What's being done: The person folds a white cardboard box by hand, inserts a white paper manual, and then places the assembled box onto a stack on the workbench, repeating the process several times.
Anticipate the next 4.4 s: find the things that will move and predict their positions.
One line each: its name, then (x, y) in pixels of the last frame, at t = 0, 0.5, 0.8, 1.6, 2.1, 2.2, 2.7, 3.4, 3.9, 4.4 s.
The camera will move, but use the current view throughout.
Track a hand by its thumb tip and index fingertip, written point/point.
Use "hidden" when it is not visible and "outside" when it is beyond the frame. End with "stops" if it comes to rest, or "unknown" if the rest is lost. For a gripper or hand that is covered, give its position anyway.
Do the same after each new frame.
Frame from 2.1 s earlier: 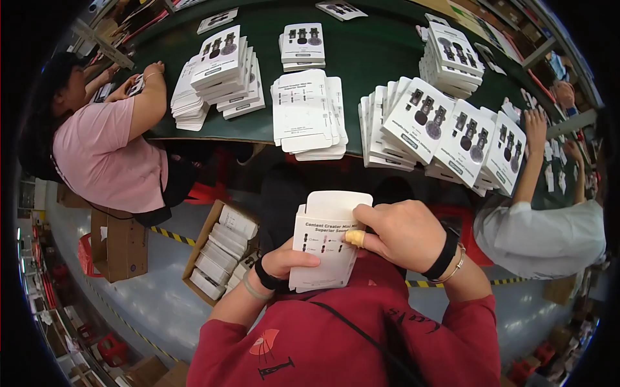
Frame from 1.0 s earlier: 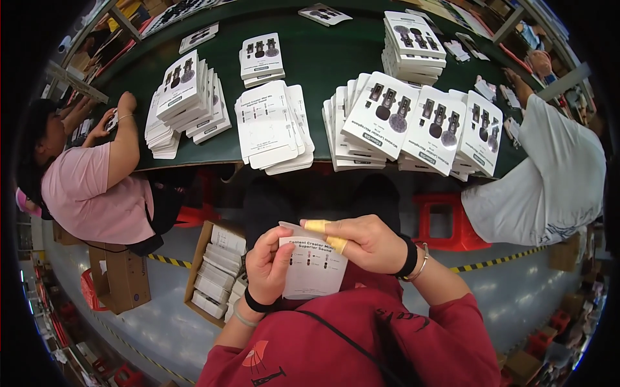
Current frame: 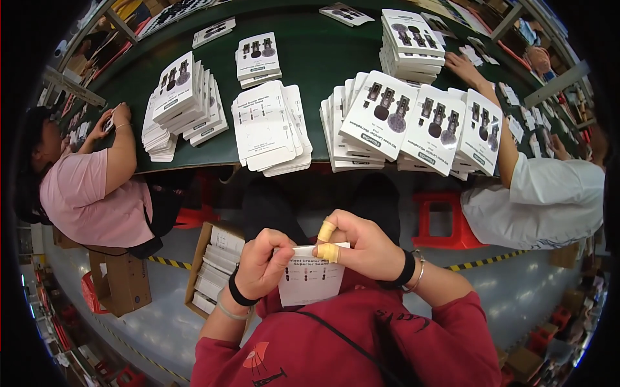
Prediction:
white cardboard microphone box: (311, 275) (302, 267) (255, 40) (256, 50) stops
white cardboard microphone box: (263, 124) (263, 124) (263, 124) (262, 129) (289, 180) (294, 195) (304, 207) (307, 213) (312, 213) (315, 219)
left hand: (292, 248)/(285, 249) (287, 264)/(296, 243) (248, 70)/(243, 51) (261, 131)/(243, 120) (265, 189)/(268, 182) (273, 209)/(275, 201) (295, 220)/(299, 209) stops
right hand: (319, 250)/(314, 248) (336, 255)/(322, 237) (359, 227)/(343, 215) (343, 241)/(328, 234) (350, 188)/(354, 133) (377, 149)/(399, 94) (435, 83)/(436, 63) (373, 178)/(361, 151) (447, 92)/(439, 69) (351, 207)/(335, 195)

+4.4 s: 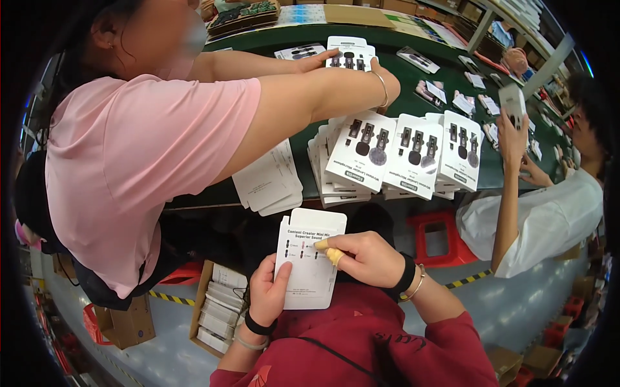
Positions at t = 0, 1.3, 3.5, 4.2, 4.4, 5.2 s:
white cardboard microphone box: (309, 258) (303, 294) (296, 302) (292, 301) (262, 290) (243, 89)
left hand: (288, 265)/(290, 255) (295, 309)/(310, 277) (276, 275)/(276, 271) (278, 284)/(272, 278) (249, 289)/(246, 266) (235, 132)/(221, 120)
right hand: (334, 254)/(320, 243) (316, 282)/(327, 264) (305, 280)/(294, 273) (311, 291)/(303, 286) (312, 282)/(301, 266) (315, 268)/(302, 260)

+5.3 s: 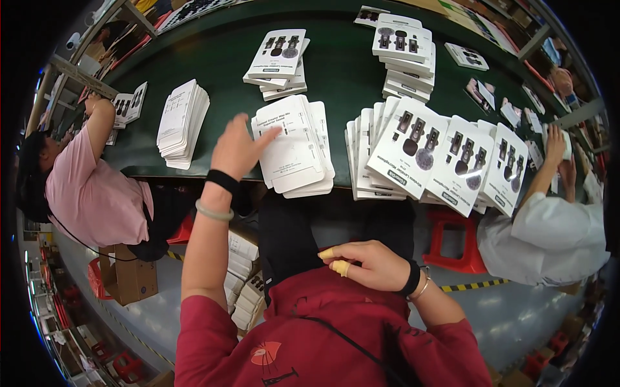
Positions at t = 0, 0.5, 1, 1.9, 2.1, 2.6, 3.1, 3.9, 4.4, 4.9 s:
white cardboard microphone box: (289, 144) (290, 195) (317, 287) (348, 226) (341, 254) (323, 279) (327, 295) (328, 300) (337, 297) (288, 249)
left hand: (267, 130)/(248, 119) (263, 196)/(265, 188) (305, 304)/(326, 264) (320, 217)/(322, 185) (316, 250)/(299, 205) (295, 269)/(292, 248) (300, 275)/(294, 259) (302, 268)/(306, 258) (308, 271)/(299, 272) (234, 238)/(233, 214)
right hand: (337, 267)/(324, 256) (327, 246)/(321, 231) (329, 282)/(336, 263) (382, 217)/(382, 200) (369, 245)/(369, 219) (352, 261)/(339, 235) (342, 272)/(323, 254) (338, 277)/(326, 264) (345, 281)/(338, 276) (356, 276)/(342, 262)

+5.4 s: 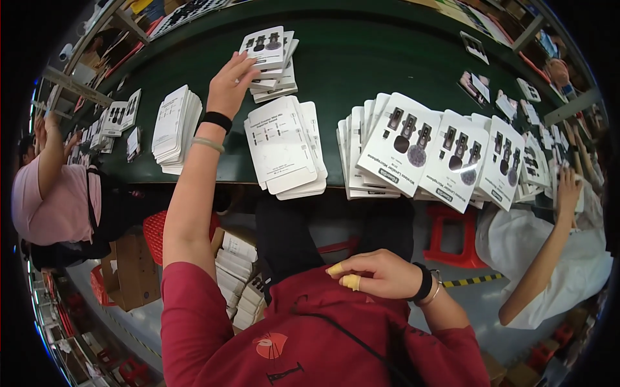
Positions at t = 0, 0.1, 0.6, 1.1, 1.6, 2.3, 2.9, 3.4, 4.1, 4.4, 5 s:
white cardboard microphone box: (281, 144) (281, 144) (257, 157) (307, 264) (312, 290) (317, 289) (315, 297) (312, 293) (306, 296) (245, 214) (216, 137)
left hand: (256, 71)/(254, 57) (253, 77)/(245, 59) (244, 167)/(241, 161) (294, 290)/(296, 263) (308, 312)/(332, 274) (290, 282)/(287, 262) (298, 282)/(291, 260) (299, 266)/(301, 265) (295, 279)/(288, 271) (213, 234)/(203, 218) (243, 170)/(235, 164)
right hand: (346, 280)/(332, 271) (344, 277)/(330, 268) (325, 286)/(312, 276) (323, 265)/(328, 246) (338, 291)/(346, 276) (341, 270)/(324, 257) (326, 299)/(313, 281) (323, 276)/(315, 268) (322, 291)/(313, 284) (326, 277)/(314, 265) (318, 286)/(306, 278)

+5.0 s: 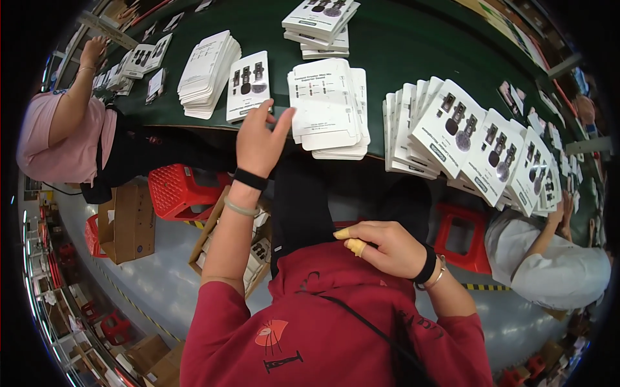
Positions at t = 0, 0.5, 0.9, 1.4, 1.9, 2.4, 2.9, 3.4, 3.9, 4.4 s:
white cardboard microphone box: (324, 103) (330, 127) (343, 233) (336, 243) (334, 244) (345, 248) (342, 252) (331, 259) (321, 262) (250, 83)
left hand: (283, 115)/(274, 108) (301, 144)/(300, 137) (328, 257)/(338, 226) (327, 267)/(348, 233) (315, 238)/(315, 206) (324, 229)/(323, 207) (322, 222)/(329, 202) (319, 221)/(316, 222) (315, 239)/(305, 235) (232, 117)/(228, 94)
right hand: (354, 245)/(340, 236) (369, 191)/(366, 170) (367, 229)/(378, 211) (368, 247)/(373, 233) (375, 224)/(366, 201) (372, 232)/(357, 211) (369, 238)/(354, 223) (353, 236)/(346, 225) (347, 255)/(345, 244) (370, 246)/(358, 228)

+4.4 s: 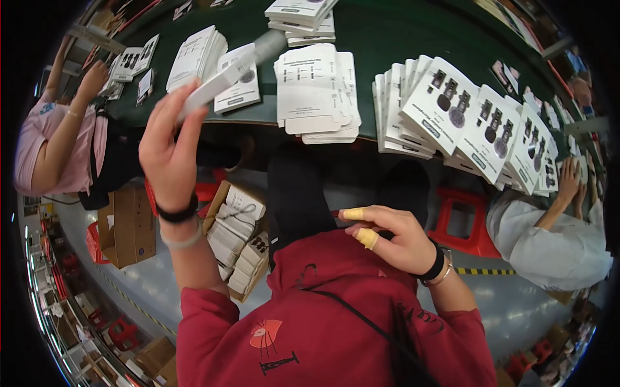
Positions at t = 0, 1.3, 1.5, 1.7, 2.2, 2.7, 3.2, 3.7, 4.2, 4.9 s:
white cardboard microphone box: (228, 77) (236, 67) stops
white cardboard microphone box: (308, 88) (308, 88) (308, 88) (308, 88) (308, 88) (308, 88) (308, 88) (308, 88) (295, 83) (323, 187)
bunch of stacked white microphone boxes: (477, 126) (479, 116) (475, 107) (472, 88) (458, 65) (456, 63) (458, 60) (453, 61) stops
left hand: (207, 112)/(201, 89) (424, 146)/(432, 104) (425, 135)/(433, 96) (430, 111)/(438, 73) (421, 80)/(430, 41) (465, 131)/(471, 113) (462, 123)/(466, 114) (367, 83)/(347, 60) (284, 93)/(265, 80) (304, 218)/(322, 180)
right hand: (361, 236)/(347, 218) (528, 169)/(525, 154) (526, 158)/(521, 143) (524, 138)/(517, 124) (520, 106)/(512, 96) (529, 83)/(527, 73) (524, 73)/(519, 62) (542, 94)/(538, 85) (441, 133)/(439, 107) (338, 173)/(344, 157)

